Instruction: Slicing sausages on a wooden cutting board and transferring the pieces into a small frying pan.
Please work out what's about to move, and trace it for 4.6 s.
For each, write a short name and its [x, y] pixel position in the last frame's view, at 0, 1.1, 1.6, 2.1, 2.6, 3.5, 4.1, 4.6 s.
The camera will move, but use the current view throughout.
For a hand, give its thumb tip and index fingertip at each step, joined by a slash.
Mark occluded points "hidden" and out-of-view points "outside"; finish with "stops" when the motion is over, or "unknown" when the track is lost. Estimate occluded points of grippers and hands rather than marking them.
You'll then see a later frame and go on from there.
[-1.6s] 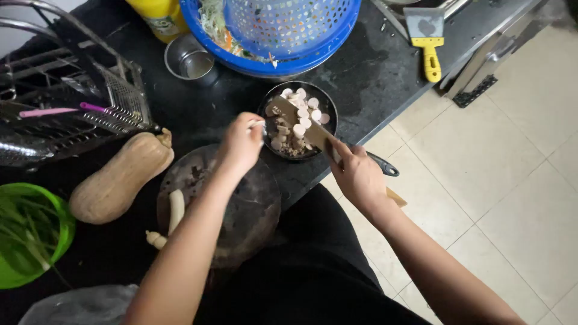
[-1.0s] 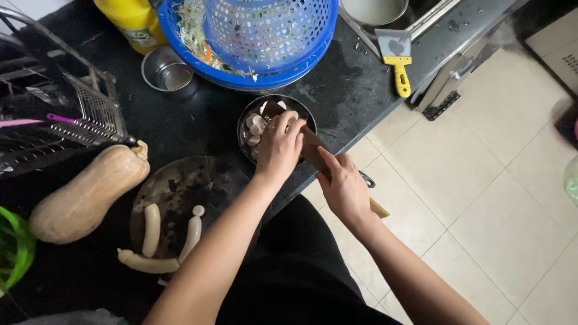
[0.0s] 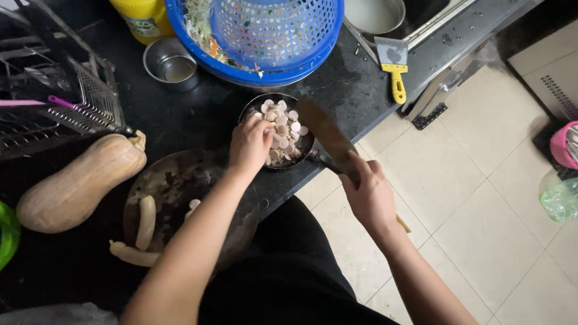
large knife with wooden handle: [332, 140] [295, 154] [299, 158] [237, 187] [199, 203] [190, 196] [197, 206] [191, 197]
short pale sausage: [146, 222] [146, 222] [146, 222] [157, 207] [175, 187] [177, 189] stops
single round sausage slice: [195, 204] hidden [246, 134] hidden hidden hidden hidden hidden
left hand: [271, 133]/[270, 130] [195, 188]/[194, 183] [248, 144]/[245, 130] [152, 223]/[140, 212] [170, 200]/[165, 196] [172, 201]/[170, 196] stops
right hand: [342, 179]/[352, 153] [306, 199]/[314, 175] [309, 206]/[318, 182] [260, 225]/[256, 198] [228, 229]/[219, 209] [226, 221]/[214, 205] [234, 231]/[222, 213] [224, 221]/[213, 202]

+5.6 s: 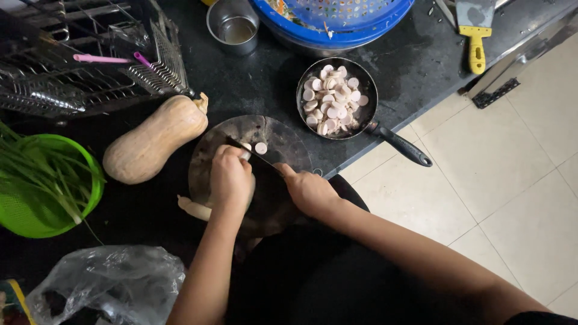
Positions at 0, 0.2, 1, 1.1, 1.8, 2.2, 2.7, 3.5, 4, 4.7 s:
large knife with wooden handle: [262, 158] [268, 163] [261, 163] [264, 162] [255, 165] [263, 172] [253, 167] [263, 175] [257, 178] [260, 185]
short pale sausage: [243, 156] [242, 155] [240, 158] [240, 157] [238, 160] [238, 164] [237, 165] [239, 168] [235, 173] [235, 185]
left hand: [245, 164]/[244, 160] [246, 164]/[244, 161] [243, 167]/[241, 163] [242, 167]/[239, 164] [239, 167]/[237, 165] [235, 169]/[234, 170] [237, 170]/[238, 170] [235, 171]/[235, 172] [236, 181]/[231, 174] [245, 209]/[234, 202]
right hand: [290, 184]/[282, 168] [299, 190]/[287, 172] [287, 184]/[276, 169] [294, 189]/[281, 168] [284, 187]/[275, 173] [293, 194]/[283, 180] [284, 190]/[275, 174] [293, 200]/[280, 182] [285, 197]/[272, 179] [289, 202]/[278, 187]

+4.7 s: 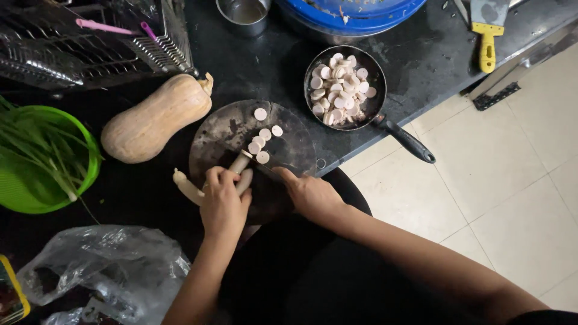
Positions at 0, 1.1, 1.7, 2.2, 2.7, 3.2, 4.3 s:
large knife with wooden handle: [263, 168] [290, 163] [324, 163] [310, 142] [307, 150] [307, 152] [405, 115]
handful of sausage slices: [262, 138] [271, 130] [279, 128] [278, 128] [280, 125] [282, 121] [375, 73]
left hand: [246, 192]/[235, 184] [271, 150]/[256, 139] [263, 125]/[249, 102] [281, 150]/[257, 108] [279, 146]/[258, 113] [279, 139]/[266, 114] [355, 90]/[359, 69]
right hand: [291, 188]/[280, 171] [310, 186]/[299, 160] [359, 190]/[352, 176] [327, 162]/[330, 170] [323, 168]/[328, 176] [321, 172]/[328, 177] [410, 142]/[408, 146]

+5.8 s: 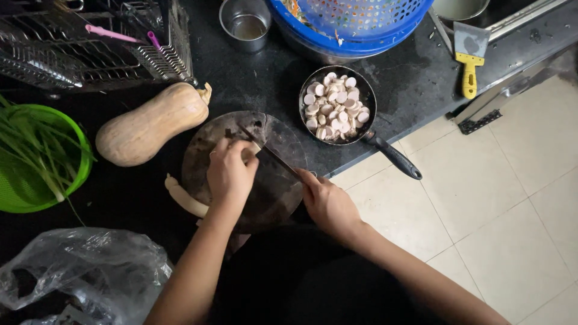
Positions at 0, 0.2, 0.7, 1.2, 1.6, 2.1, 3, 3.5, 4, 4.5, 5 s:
large knife with wooden handle: [278, 159] [275, 164] [276, 162] [274, 160] [271, 161] [264, 156] [259, 157] [261, 159] [279, 169] [306, 155] [363, 139]
short pale sausage: [250, 150] [248, 152] [250, 150] [249, 150] [247, 153] [246, 152] [244, 154] [235, 154] hidden hidden hidden
few sausage slices: hidden hidden hidden hidden hidden hidden [254, 152] [256, 150] [266, 152] [293, 141] [361, 93]
left hand: [252, 162]/[250, 152] [252, 162]/[247, 153] [253, 161]/[248, 152] [250, 161]/[246, 153] [252, 160]/[249, 155] [248, 163]/[244, 153] [245, 164]/[245, 157] [237, 158]/[230, 150] [276, 159]/[270, 143] [296, 149]/[292, 138] [361, 107]/[364, 105]
right hand: [304, 189]/[298, 173] [305, 194]/[297, 179] [300, 191]/[294, 176] [299, 190]/[294, 175] [297, 193]/[292, 177] [289, 182]/[282, 169] [281, 179]/[274, 169] [289, 186]/[281, 171] [295, 188]/[288, 172] [324, 176]/[314, 156] [378, 169]/[376, 151]

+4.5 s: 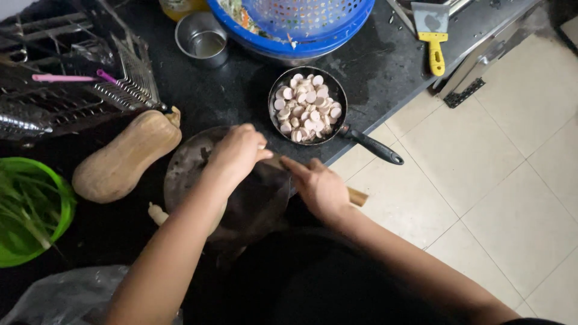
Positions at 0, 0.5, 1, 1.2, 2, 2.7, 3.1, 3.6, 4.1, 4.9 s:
large knife with wooden handle: [275, 162] [331, 136] [267, 159] [242, 172] [233, 168] [237, 175] [233, 171] [239, 177] [234, 176] [299, 136]
short pale sausage: hidden hidden [220, 172] [221, 169] [217, 164] [216, 170] [215, 169] [217, 171] [216, 171] [230, 156]
few sausage slices: [263, 150] [323, 90] hidden hidden hidden hidden hidden hidden hidden hidden
few sausage slices: hidden hidden hidden hidden hidden [221, 164] [221, 161] [225, 166] [226, 168] [289, 129]
left hand: [268, 157]/[263, 147] [326, 103]/[329, 101] [221, 178]/[214, 174] [223, 175]/[218, 169] [220, 174]/[221, 170] [219, 174]/[219, 172] [218, 174]/[216, 169] [219, 174]/[217, 172] [219, 173]/[212, 171] [232, 163]/[226, 154]
right hand: [297, 180]/[284, 161] [351, 163]/[346, 145] [298, 191]/[288, 167] [279, 200]/[264, 178] [261, 190]/[248, 174] [268, 199]/[258, 183] [262, 198]/[250, 179] [269, 203]/[256, 185] [261, 195]/[247, 180] [326, 168]/[316, 146]

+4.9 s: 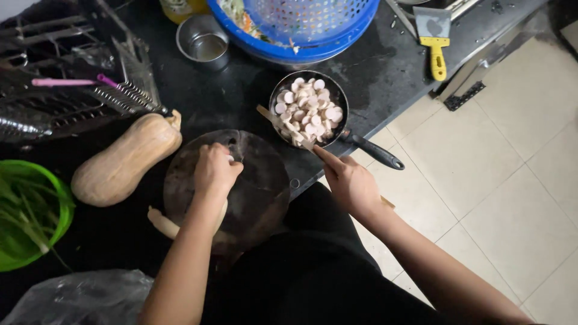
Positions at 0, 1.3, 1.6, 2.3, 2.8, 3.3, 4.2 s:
large knife with wooden handle: [300, 139] [349, 139] [326, 137] [273, 162] [255, 188] [259, 190] [263, 184]
curved pale sausage link: [221, 213] hidden hidden [220, 211] [220, 157] stops
pale sausage link with knotted tip: [167, 226] [167, 226] [167, 226] [178, 224] [210, 194] [208, 196] [204, 203]
few sausage slices: [291, 132] [330, 103] hidden hidden hidden hidden hidden
left hand: [233, 165]/[226, 156] [335, 105]/[337, 93] [291, 97]/[290, 86] [202, 236]/[202, 224] [236, 192]/[220, 178] [230, 198]/[220, 186] [227, 212]/[214, 194]
right hand: [327, 171]/[317, 149] [361, 167]/[361, 146] [352, 177]/[352, 154] [306, 191]/[299, 172] [291, 211]/[285, 199] [295, 206]/[292, 198] [292, 208]/[291, 199]

